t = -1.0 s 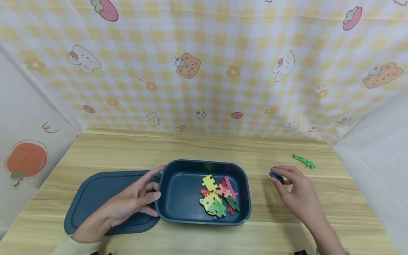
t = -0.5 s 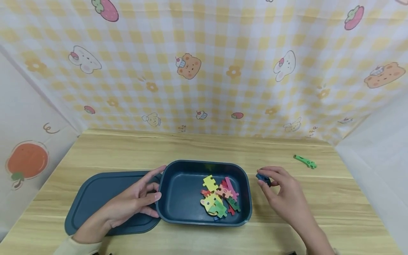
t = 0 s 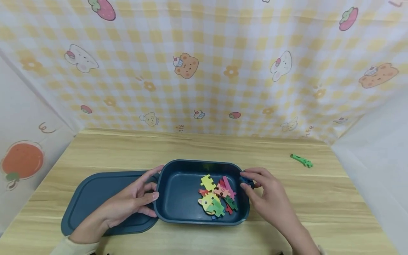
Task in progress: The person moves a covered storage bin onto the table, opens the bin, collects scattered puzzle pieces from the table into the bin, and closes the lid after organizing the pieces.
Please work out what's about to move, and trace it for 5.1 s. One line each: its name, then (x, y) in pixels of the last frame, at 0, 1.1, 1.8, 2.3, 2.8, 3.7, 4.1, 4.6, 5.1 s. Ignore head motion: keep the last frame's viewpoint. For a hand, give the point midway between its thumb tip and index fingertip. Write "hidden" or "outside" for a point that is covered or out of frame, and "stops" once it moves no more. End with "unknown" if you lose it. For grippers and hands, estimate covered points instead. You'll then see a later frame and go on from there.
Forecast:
dark blue puzzle piece: (247, 182) (223, 190) (219, 199) stops
right hand: (239, 182) (219, 194) (218, 195) (226, 188) (249, 166) (278, 158) (283, 159) (285, 163) (291, 162)

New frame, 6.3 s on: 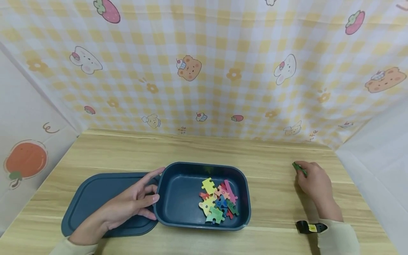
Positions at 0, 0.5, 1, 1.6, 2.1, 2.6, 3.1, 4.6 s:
long green puzzle piece: (300, 169) (299, 166) (300, 166) (288, 168) (281, 168) (272, 170) (262, 175) (231, 191)
right hand: (297, 169) (298, 166) (298, 165) (285, 166) (278, 167) (268, 168) (255, 173) (218, 188)

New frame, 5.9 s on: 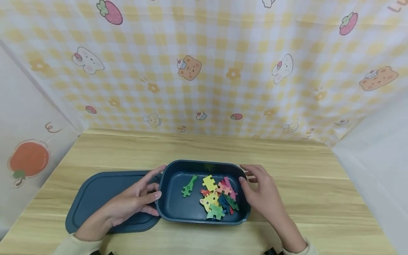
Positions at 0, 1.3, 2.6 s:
left hand: (160, 179) (151, 176) (75, 200)
right hand: (237, 174) (242, 183) (241, 183)

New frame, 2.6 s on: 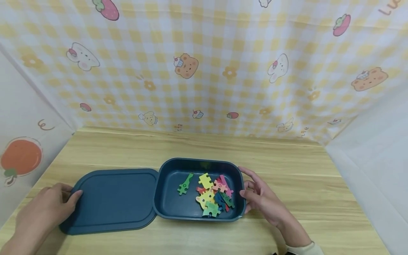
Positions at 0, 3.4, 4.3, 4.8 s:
dark blue bin lid: (110, 200) (153, 181) (183, 186) (191, 187)
left hand: (69, 199) (109, 175) (137, 181) (145, 182)

